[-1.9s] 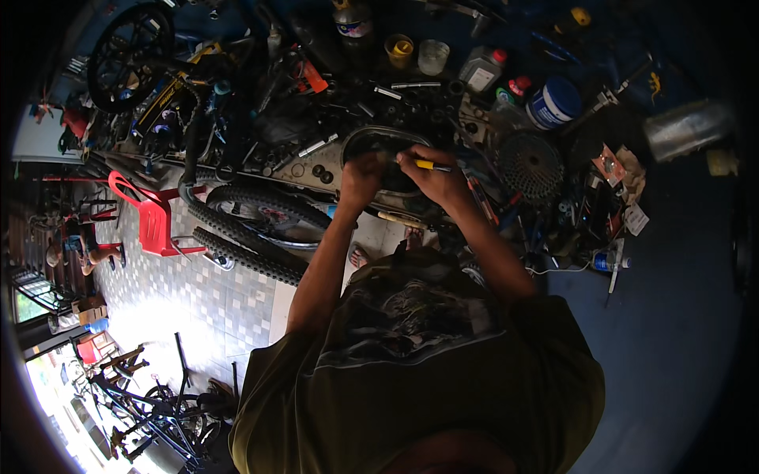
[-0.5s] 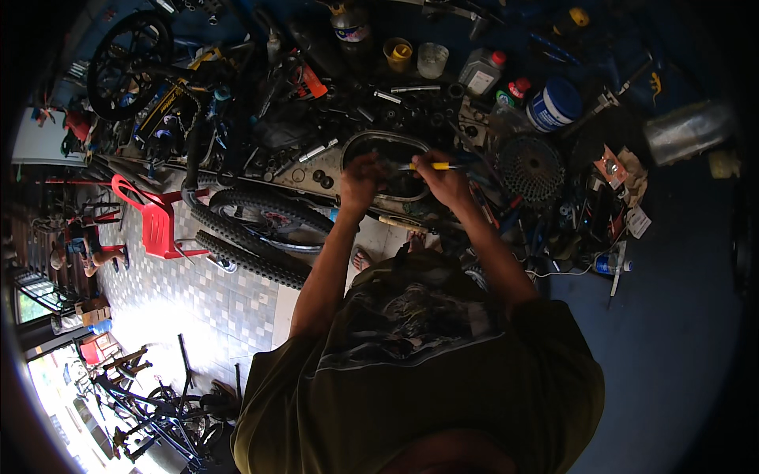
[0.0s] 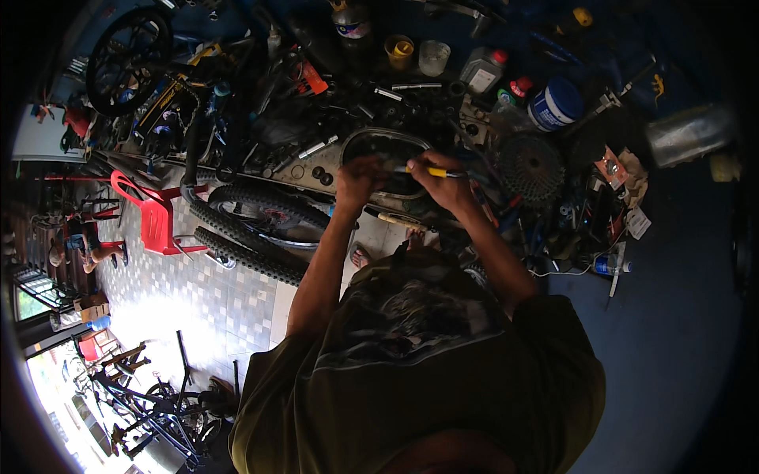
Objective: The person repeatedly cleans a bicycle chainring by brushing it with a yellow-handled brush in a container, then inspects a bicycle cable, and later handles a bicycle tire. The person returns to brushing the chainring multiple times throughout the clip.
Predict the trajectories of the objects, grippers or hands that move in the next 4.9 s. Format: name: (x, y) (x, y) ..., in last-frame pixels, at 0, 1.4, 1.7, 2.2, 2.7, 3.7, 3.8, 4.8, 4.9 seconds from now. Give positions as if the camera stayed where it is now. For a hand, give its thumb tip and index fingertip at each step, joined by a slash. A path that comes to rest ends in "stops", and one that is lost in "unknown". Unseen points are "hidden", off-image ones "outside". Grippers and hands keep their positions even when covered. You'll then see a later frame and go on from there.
left hand: (370, 171)/(378, 159) (382, 169)/(387, 159) (377, 166)/(379, 154) (380, 169)/(380, 153) (380, 167)/(380, 154) (383, 159)/(379, 158) (383, 159)/(380, 160) (393, 168)/(392, 155) (394, 166)/(390, 154)
right hand: (410, 166)/(415, 166) (422, 166)/(431, 168) (413, 151)/(414, 161) (409, 163)/(417, 167) (420, 170)/(429, 165) (421, 167)/(423, 161) (421, 171)/(422, 162) (445, 166)/(444, 162) (444, 166)/(443, 162)

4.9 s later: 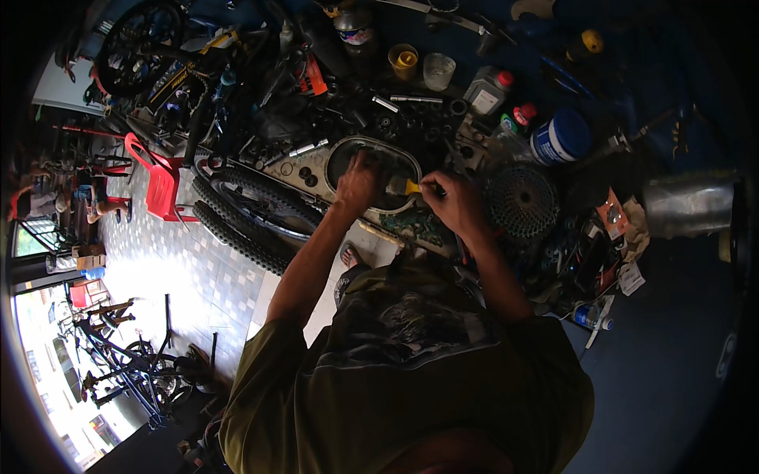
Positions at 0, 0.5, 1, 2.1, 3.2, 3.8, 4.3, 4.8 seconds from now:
small metal bearing: hidden hidden hidden (300, 221) (252, 367) (265, 372) (263, 367) (262, 366)
metal air blow gun with hose: hidden hidden hidden (344, 208) (250, 361) (265, 374) stops
left hand: (381, 178)/(380, 165) (377, 178)/(371, 168) (368, 176)/(364, 169) (301, 230)/(301, 229) (251, 368)/(255, 364) (263, 372)/(266, 370) (261, 366)/(263, 366) (260, 365)/(263, 366)
right hand: (425, 187)/(426, 182) (417, 186)/(419, 180) (415, 188)/(419, 176) (350, 228)/(353, 218) (254, 367)/(254, 349) (271, 374)/(274, 369) (267, 372)/(269, 366) (266, 370)/(268, 364)

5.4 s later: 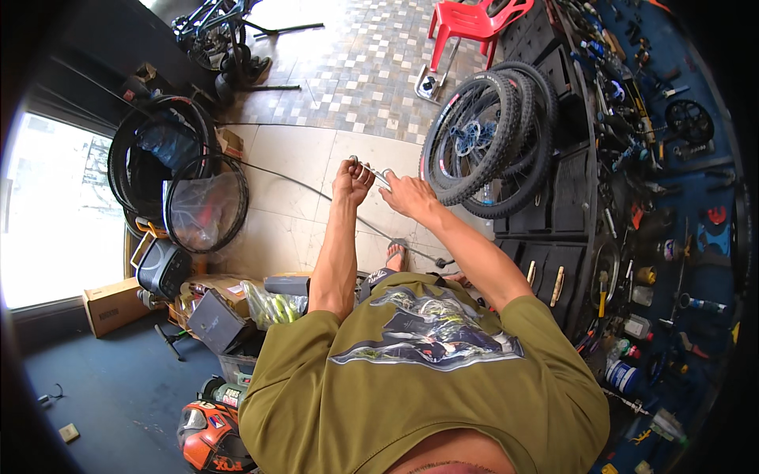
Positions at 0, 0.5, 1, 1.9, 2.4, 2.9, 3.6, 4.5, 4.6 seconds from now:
small metal bearing: (353, 160) (348, 151) (346, 151) (360, 162) (357, 172) (397, 156) (353, 160) (341, 173) (344, 174)
metal air blow gun with hose: (382, 178) (379, 170) (377, 167) (397, 186) (457, 214) (471, 210) (394, 173) (375, 183) (376, 180)
left hand: (351, 159)/(353, 164) (346, 148)/(351, 153) (344, 146)/(348, 152) (349, 160)/(354, 164) (367, 173)/(365, 175) (398, 152)/(401, 159) (357, 155)/(359, 158) (344, 168)/(345, 170) (347, 168)/(348, 172)
right hand: (382, 191)/(392, 181) (385, 183)/(392, 175) (383, 180)/(391, 171) (394, 202)/(398, 183) (454, 228)/(459, 214) (465, 218)/(477, 211) (398, 183)/(403, 178) (382, 188)/(385, 184) (382, 184)/(386, 180)

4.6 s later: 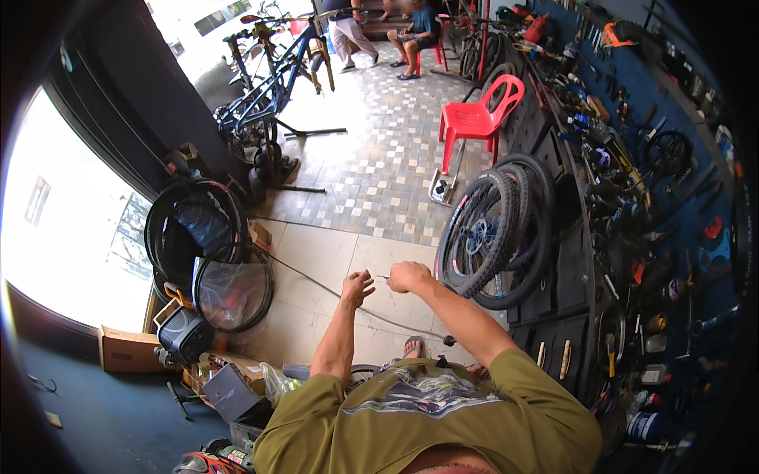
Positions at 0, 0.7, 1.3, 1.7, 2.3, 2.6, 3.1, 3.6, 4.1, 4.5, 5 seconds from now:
small metal bearing: (363, 274) (370, 264) (364, 261) (391, 261) (480, 269) (527, 277) (603, 291) (619, 340) (617, 360) (611, 367) (618, 363)
metal air blow gun with hose: (389, 278) (395, 263) (381, 263) (408, 264) (510, 291) (561, 313) (554, 311) hidden hidden hidden hidden
left hand: (365, 268)/(367, 272) (363, 259)/(367, 262) (358, 259)/(360, 261) (386, 256)/(388, 259) (480, 262)/(479, 266) (530, 275)/(525, 277) (606, 292)/(601, 291) (623, 337)/(617, 342) (617, 356)/(613, 360) stops
right hand: (394, 282)/(398, 279) (390, 268)/(399, 267) (388, 269)/(392, 267) (417, 272)/(417, 270) (513, 307)/(519, 301) (554, 320)/(562, 317) (556, 317)/(555, 322) (612, 357)/(627, 355) (612, 367)/(627, 359) (618, 366)/(606, 366) (619, 367)/(621, 364)

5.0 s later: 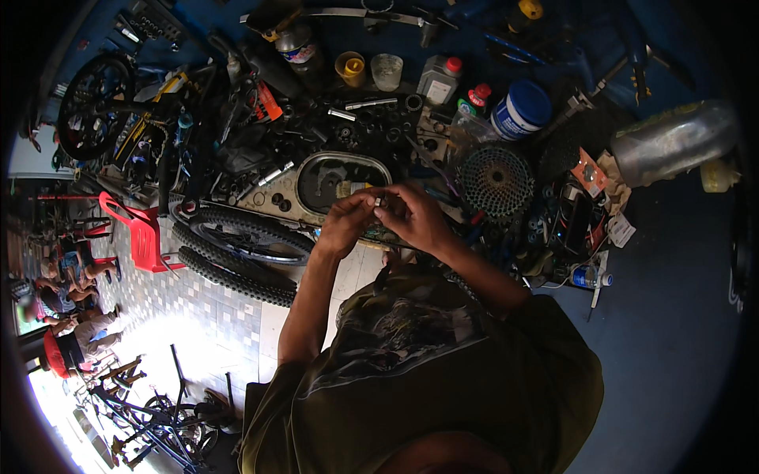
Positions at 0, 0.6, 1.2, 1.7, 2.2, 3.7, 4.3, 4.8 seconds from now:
yellow-handled brush: (361, 188) (361, 188) (361, 188) (361, 188) (361, 188) (361, 190) (350, 194) (372, 168)
small metal bearing: (378, 201) (379, 203) (379, 205) (382, 211) (418, 192) hidden hidden hidden
left hand: (371, 200)/(383, 194) (372, 203)/(382, 200) (372, 204)/(383, 201) (361, 205)/(364, 197) (336, 173)/(335, 157) (325, 181)/(329, 174) stops
right hand: (381, 209)/(380, 197) (381, 212)/(384, 199) (383, 214)/(383, 194) (381, 219)/(383, 201) (414, 200)/(422, 182) (400, 199)/(396, 182) (366, 197)/(370, 177) (361, 167)/(369, 169)

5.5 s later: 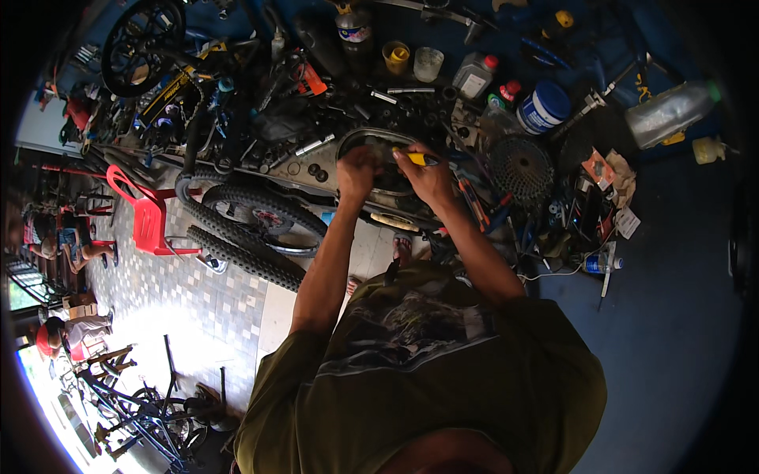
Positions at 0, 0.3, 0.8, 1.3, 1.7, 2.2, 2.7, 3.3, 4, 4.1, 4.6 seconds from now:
yellow-handled brush: (412, 159) (410, 161) (418, 158) (419, 174) (423, 150) (423, 160) (424, 163) (423, 156) (421, 154) (418, 159) (409, 150)
right hand: (400, 156)/(407, 159) (395, 162)/(401, 160) (408, 159)/(413, 156) (409, 175)/(420, 167) (401, 143)/(404, 151) (405, 150)/(407, 159) (411, 164)/(414, 161) (404, 147)/(405, 157) (403, 155)/(407, 152) (404, 156)/(407, 151) (397, 143)/(402, 147)

